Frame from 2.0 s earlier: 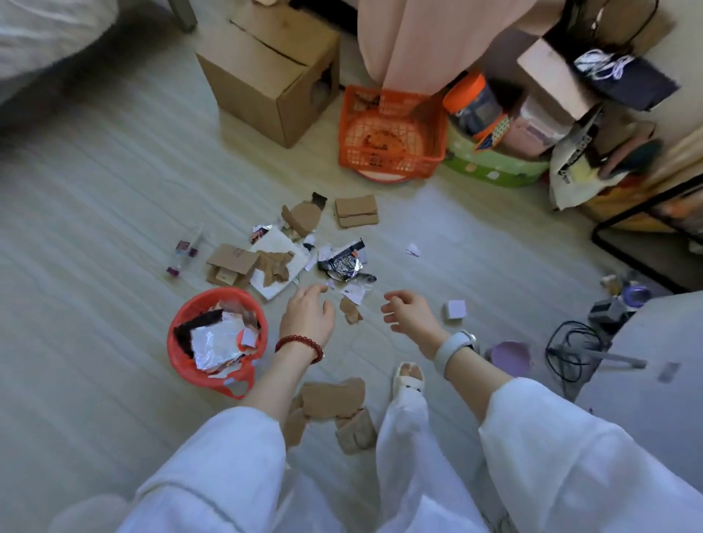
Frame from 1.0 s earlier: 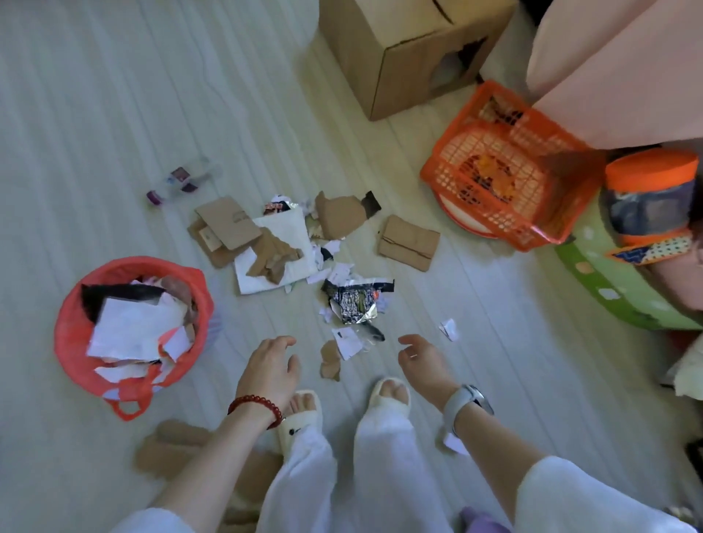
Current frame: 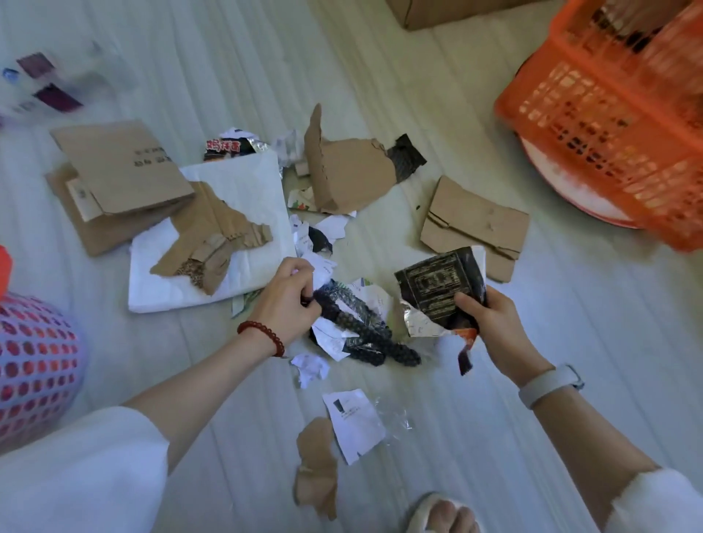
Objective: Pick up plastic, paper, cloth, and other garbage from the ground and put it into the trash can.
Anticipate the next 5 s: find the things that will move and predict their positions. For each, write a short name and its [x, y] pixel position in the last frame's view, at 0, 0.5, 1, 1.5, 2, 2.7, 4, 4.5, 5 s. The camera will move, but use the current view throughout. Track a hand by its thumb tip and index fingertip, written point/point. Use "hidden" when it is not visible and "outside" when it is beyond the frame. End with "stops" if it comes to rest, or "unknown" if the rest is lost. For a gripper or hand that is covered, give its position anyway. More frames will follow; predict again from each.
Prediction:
trash can with red liner: [33, 357] [33, 357] [33, 357] [33, 357] [33, 357] [43, 307] outside stops
black foil pouch with gold print: [442, 290] [367, 367] [342, 345] outside outside outside outside stops
ragged black plastic piece: [357, 321] [267, 346] [215, 383] hidden outside hidden hidden hidden hidden
white printed paper label: [319, 269] [319, 269] [272, 305] hidden outside outside outside hidden hidden
folded white paper scrap: hidden [233, 372] [114, 474] [114, 474] [114, 474] [114, 474] [114, 474] [158, 454] [232, 470]
crumpled white paper ball: [310, 368] [310, 368] [310, 368] [310, 368] [310, 368] [310, 368] [310, 368] [310, 368] [235, 502]
white packet with clear plastic: [356, 424] [356, 424] [356, 424] [356, 424] [356, 424] [356, 424] [356, 424] [352, 473] [403, 514]
left hand: [309, 300]/[306, 299] [251, 272]/[265, 241] [266, 298]/[241, 313] unknown
right hand: [454, 296]/[450, 291] [375, 350]/[378, 332] [357, 322]/[353, 311] outside/[17, 71] outside outside [310, 467]/[311, 390] [348, 468]/[344, 431] [386, 514]/[383, 502]

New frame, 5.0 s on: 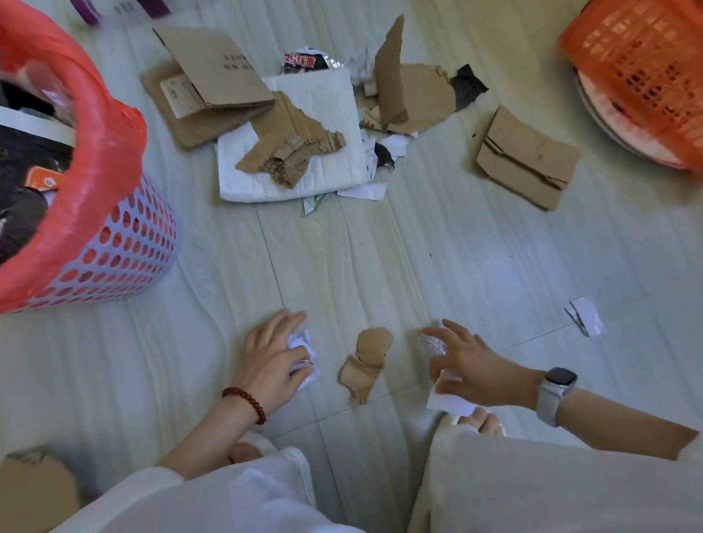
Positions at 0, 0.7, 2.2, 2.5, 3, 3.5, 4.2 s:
folded white paper scrap: [299, 345] [333, 329] hidden outside outside outside hidden
white packet with clear plastic: [448, 387] [469, 344] [373, 241] [20, 39] outside stops
torn crumpled cardboard: [288, 143] [288, 143] [288, 143] [288, 143] [288, 143] [295, 125] [259, 157]
left hand: [309, 365]/[301, 372] [332, 330]/[341, 323] [309, 180]/[322, 167] outside outside [313, 149]/[307, 104] [274, 172]/[299, 127]
right hand: [434, 385]/[430, 379] [467, 314]/[465, 314] [362, 214]/[365, 225] outside outside [373, 141]/[369, 136] [377, 163]/[372, 150]

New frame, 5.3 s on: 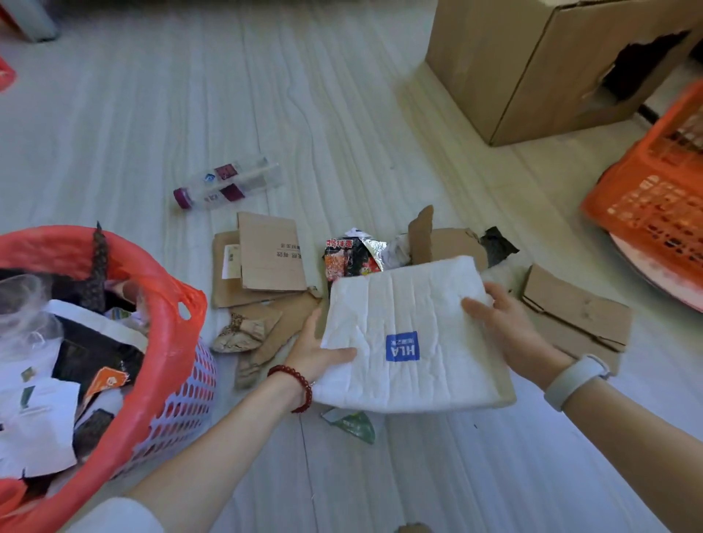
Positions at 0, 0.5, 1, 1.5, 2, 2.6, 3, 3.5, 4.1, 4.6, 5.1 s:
trash can with red liner: [93, 368] [93, 368] [93, 368] [93, 368] [93, 368] [93, 368] [93, 368] [93, 368] [93, 368] [123, 370] [189, 363]
white padded mailer: [412, 339] [392, 358] [376, 320] [304, 338] [307, 333] [303, 336] [300, 343] [301, 341] [127, 235] outside [87, 390]
crumpled black plastic scrap: [408, 325] [408, 325] [408, 325] [408, 325] [384, 363] [367, 444] [340, 448] [330, 443] [277, 218] outside [36, 433]
green and white wrapper: [351, 423] [351, 423] [351, 423] [351, 423] [351, 423] [351, 423] [347, 402] hidden hidden hidden hidden
left hand: [359, 348]/[326, 304] [369, 303]/[390, 224] [389, 318]/[369, 272] [290, 325]/[276, 298] [297, 325]/[286, 293] [293, 331]/[280, 306] [289, 337]/[275, 309] [289, 336]/[275, 307] [92, 201]/[66, 145] outside outside
right hand: [460, 298]/[463, 285] [365, 357]/[376, 277] [389, 277]/[384, 263] [449, 383]/[447, 367] [380, 375]/[384, 325] [422, 452]/[381, 390] [356, 465]/[336, 389] [372, 439]/[355, 430] [302, 257]/[305, 251] outside [91, 459]/[28, 395]

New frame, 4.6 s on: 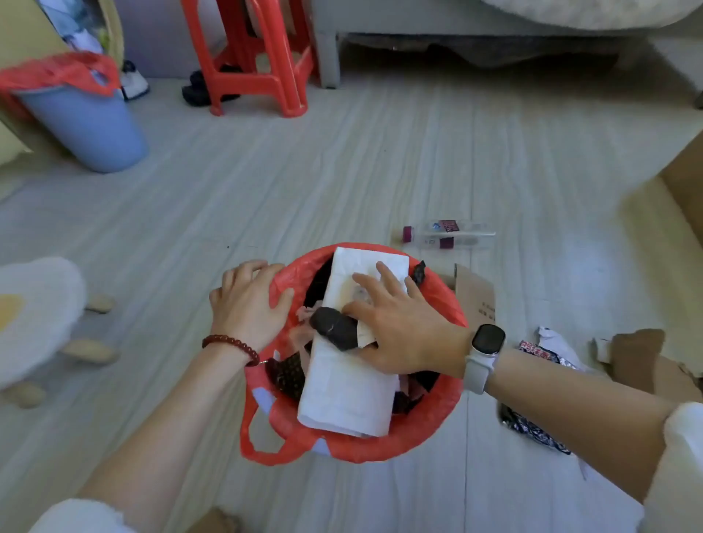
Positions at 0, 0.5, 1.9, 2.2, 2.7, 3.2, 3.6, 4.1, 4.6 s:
trash can with red liner: [354, 352] [393, 369] [351, 360] stops
white padded mailer: [354, 341] [355, 361] [351, 351] hidden hidden hidden hidden hidden hidden
crumpled black plastic scrap: [335, 327] [314, 372] hidden hidden hidden hidden hidden hidden hidden
black and red snack wrapper: [536, 401] [536, 401] [542, 399] [524, 409] [514, 427] [506, 430] [504, 444] [507, 454] [505, 448]
long white paper strip: [604, 429] [604, 429] [604, 429] [604, 429] [627, 412] [633, 417] [624, 426] [624, 348] [656, 419]
bent cardboard piece: [648, 365] [648, 365] [669, 375] [701, 366] stops
left hand: [291, 285]/[284, 261] [272, 305]/[272, 272] [575, 409]/[561, 360] [578, 420]/[569, 350] [562, 400]/[560, 376] [563, 404]/[561, 382] [526, 412]/[547, 400] [515, 415]/[551, 400] [525, 401]/[545, 387]
right hand: [355, 344]/[340, 300] [341, 409]/[315, 344] [632, 403]/[621, 373] [597, 435]/[606, 376] [610, 428]/[605, 423] [609, 418]/[601, 389] [613, 424]/[623, 430] [605, 353]/[603, 336] [635, 424]/[624, 412]

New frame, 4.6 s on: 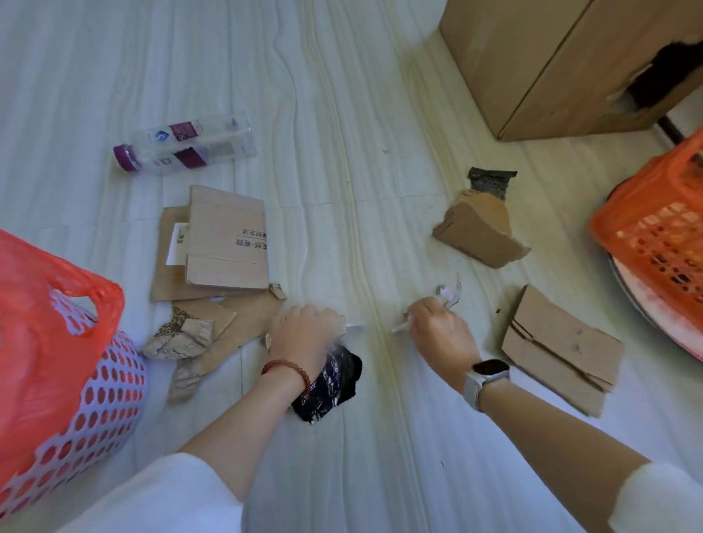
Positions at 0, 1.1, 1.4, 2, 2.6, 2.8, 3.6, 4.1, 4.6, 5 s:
trash can with red liner: [60, 368] [31, 368] [70, 366] [4, 347] [4, 347] [4, 347] [4, 347] [4, 347] [4, 347] outside
black and red snack wrapper: [327, 379] outside stops
long white paper strip: [431, 306] outside outside outside hidden hidden hidden hidden hidden hidden
small white paper scrap: hidden hidden hidden hidden outside outside outside outside [531, 336] outside
white foam block: hidden hidden hidden hidden hidden outside outside outside [583, 320] outside
left hand: [314, 334]/[335, 308] outside outside outside [647, 510]/[640, 471] outside/[595, 513] outside outside [426, 255]/[424, 245] outside
right hand: [417, 316]/[411, 305] outside outside outside outside outside outside outside [531, 338]/[516, 300] outside

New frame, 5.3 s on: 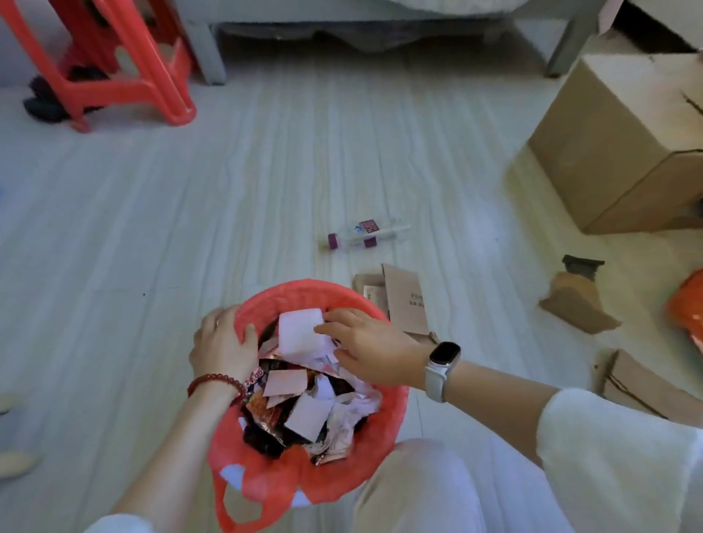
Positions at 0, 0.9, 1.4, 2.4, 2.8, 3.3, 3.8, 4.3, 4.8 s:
trash can with red liner: [308, 390] [295, 395] [295, 395] [295, 395] [295, 395] [295, 395] [311, 382] [309, 381] [334, 411]
folded printed cardboard: [395, 299] [395, 299] [402, 294] [505, 319] [494, 320] stops
black bubble wrap strip: [582, 266] [573, 263] [487, 233] [471, 296] [451, 249] [342, 317] [339, 414] [330, 410] [330, 410]
left hand: [250, 323]/[240, 305] [493, 304]/[482, 278] [415, 282]/[401, 266] [402, 322]/[380, 302] [388, 259]/[376, 253] [208, 330]/[204, 321] [202, 381]/[189, 367] [201, 383]/[188, 369] [219, 470]/[191, 440]
right hand: [338, 346]/[317, 320] [569, 272]/[572, 255] [477, 226]/[471, 222] [473, 294]/[457, 298] [426, 217]/[420, 220] [323, 328]/[291, 332] [332, 413]/[291, 404] [327, 314]/[300, 295] [381, 331]/[362, 303]

